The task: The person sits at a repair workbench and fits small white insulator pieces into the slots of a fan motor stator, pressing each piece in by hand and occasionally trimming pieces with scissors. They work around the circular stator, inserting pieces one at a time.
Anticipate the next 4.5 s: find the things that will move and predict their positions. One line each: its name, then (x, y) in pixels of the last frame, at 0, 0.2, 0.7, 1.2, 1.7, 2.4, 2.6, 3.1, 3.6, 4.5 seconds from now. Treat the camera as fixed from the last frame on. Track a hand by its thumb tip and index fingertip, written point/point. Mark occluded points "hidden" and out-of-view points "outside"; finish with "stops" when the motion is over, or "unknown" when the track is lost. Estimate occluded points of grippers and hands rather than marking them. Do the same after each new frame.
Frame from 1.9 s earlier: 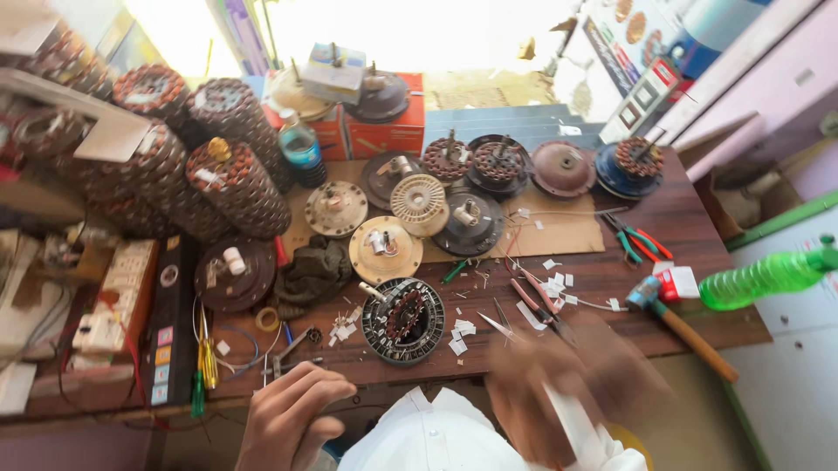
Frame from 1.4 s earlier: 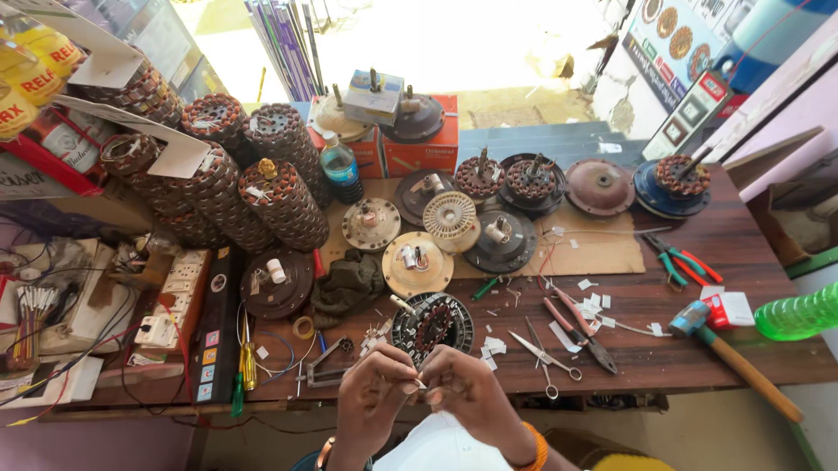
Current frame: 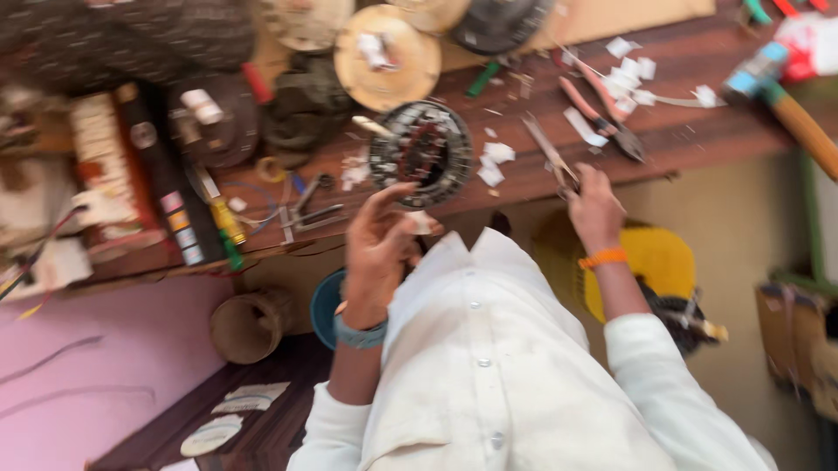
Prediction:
metal scissors: (555, 162) (564, 176) (460, 218) (443, 232) (446, 232) (448, 221) (453, 217) (458, 212) (529, 159) (550, 161)
small white insulator piece: (422, 222) (430, 205) (430, 192) (413, 202) (414, 196) (411, 188) (412, 185) (416, 182) (384, 178) (448, 201)
left hand: (410, 219)/(411, 193) (416, 206)/(420, 197) (413, 188)/(416, 185) (401, 195)/(403, 198) (401, 191)/(402, 189) (397, 181)/(399, 182) (400, 179)/(401, 179) (405, 176)/(405, 177) (374, 172)/(375, 153) (441, 204)/(418, 173)
right hand: (558, 179)/(573, 147) (565, 195)/(595, 152) (487, 294)/(448, 264) (486, 311)/(457, 281) (486, 306)/(459, 278) (486, 282)/(464, 269) (493, 280)/(471, 266) (505, 267)/(478, 260) (528, 202)/(536, 164) (458, 206)/(453, 193)

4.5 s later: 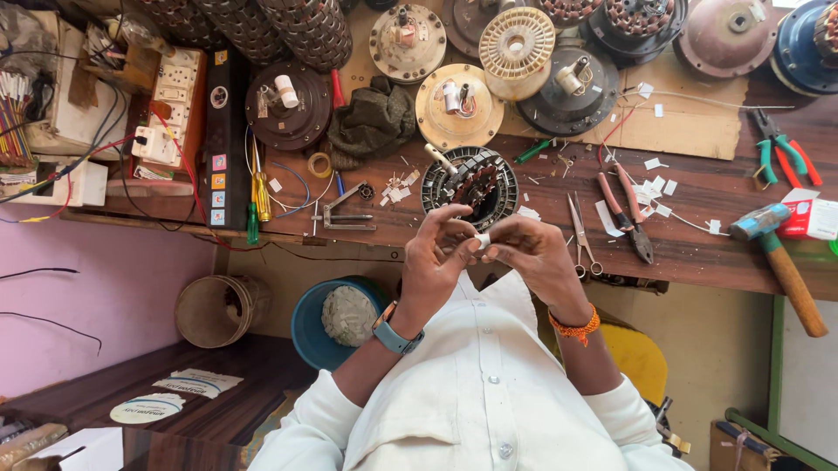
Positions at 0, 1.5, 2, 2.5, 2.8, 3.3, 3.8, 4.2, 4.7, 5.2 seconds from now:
small white insulator piece: (482, 241) (474, 229) (475, 232) (484, 243) (484, 232) (482, 215) (481, 201) (473, 179) (493, 207) (512, 232)
left hand: (477, 241)/(465, 208) (466, 232)/(465, 229) (468, 234)/(466, 227) (485, 273)/(482, 251) (476, 278)/(453, 266) (448, 253)/(446, 255) (429, 201)/(449, 193) (463, 198)/(465, 166) (470, 199)/(467, 159) (477, 181)/(468, 163)
right hand: (488, 249)/(486, 237) (477, 233)/(485, 221) (487, 234)/(489, 223) (490, 245)/(492, 245) (467, 261)/(473, 257) (454, 260)/(465, 252) (483, 208)/(487, 208) (476, 181)/(481, 182) (476, 184)/(479, 177) (519, 228)/(515, 222)

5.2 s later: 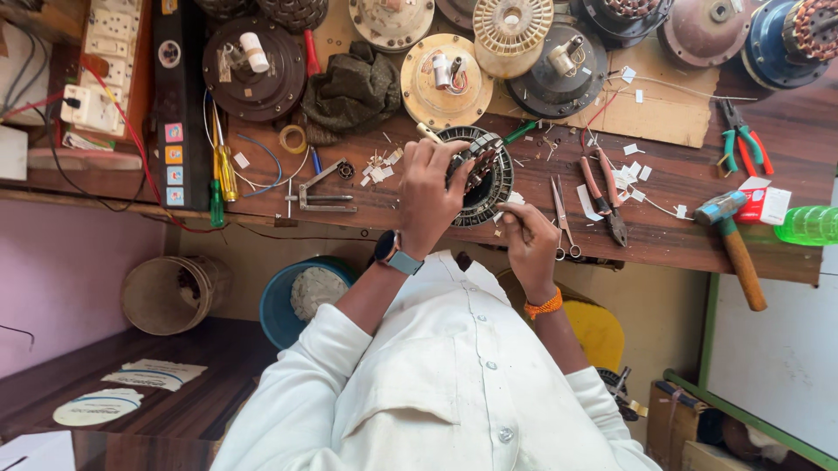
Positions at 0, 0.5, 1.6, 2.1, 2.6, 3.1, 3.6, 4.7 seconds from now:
small white insulator piece: (499, 216) hidden (501, 229) (524, 253) (555, 285) (598, 330) (535, 278) (519, 252)
left hand: (469, 164)/(461, 144) (454, 167)/(447, 148) (489, 258)/(491, 230) (473, 258)/(478, 255) (492, 270)/(494, 257) (492, 278)/(499, 267) (526, 289)/(532, 270) (504, 248)/(517, 240)
right hand: (507, 212)/(502, 205) (534, 207)/(529, 197) (501, 232)/(500, 227) (477, 273)/(474, 263) (507, 267)/(514, 264) (608, 337)/(608, 331) (543, 279)/(550, 270) (529, 239)/(520, 224)

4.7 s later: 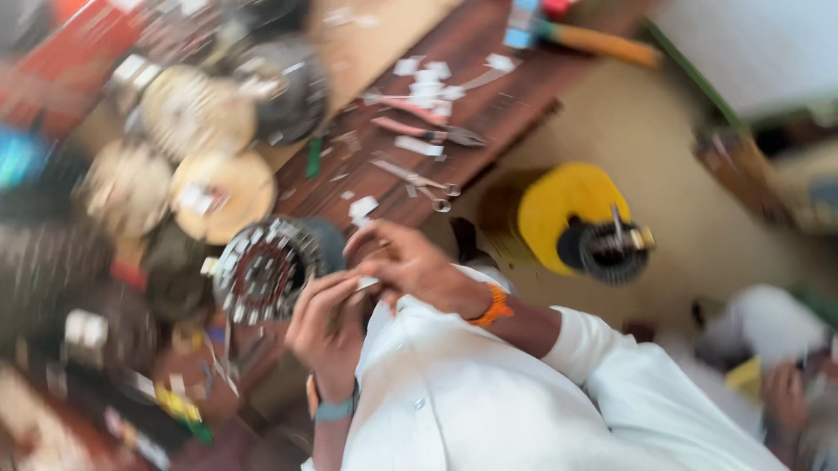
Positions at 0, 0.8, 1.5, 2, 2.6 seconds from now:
left hand: (354, 291)/(350, 281) (304, 288)/(305, 281) (364, 283)/(366, 274) (360, 288)/(359, 283) (366, 299)/(358, 307)
right hand: (362, 266)/(352, 255) (324, 292)/(319, 272) (369, 279)/(371, 275) (365, 281)/(366, 272) (368, 290)/(369, 276)

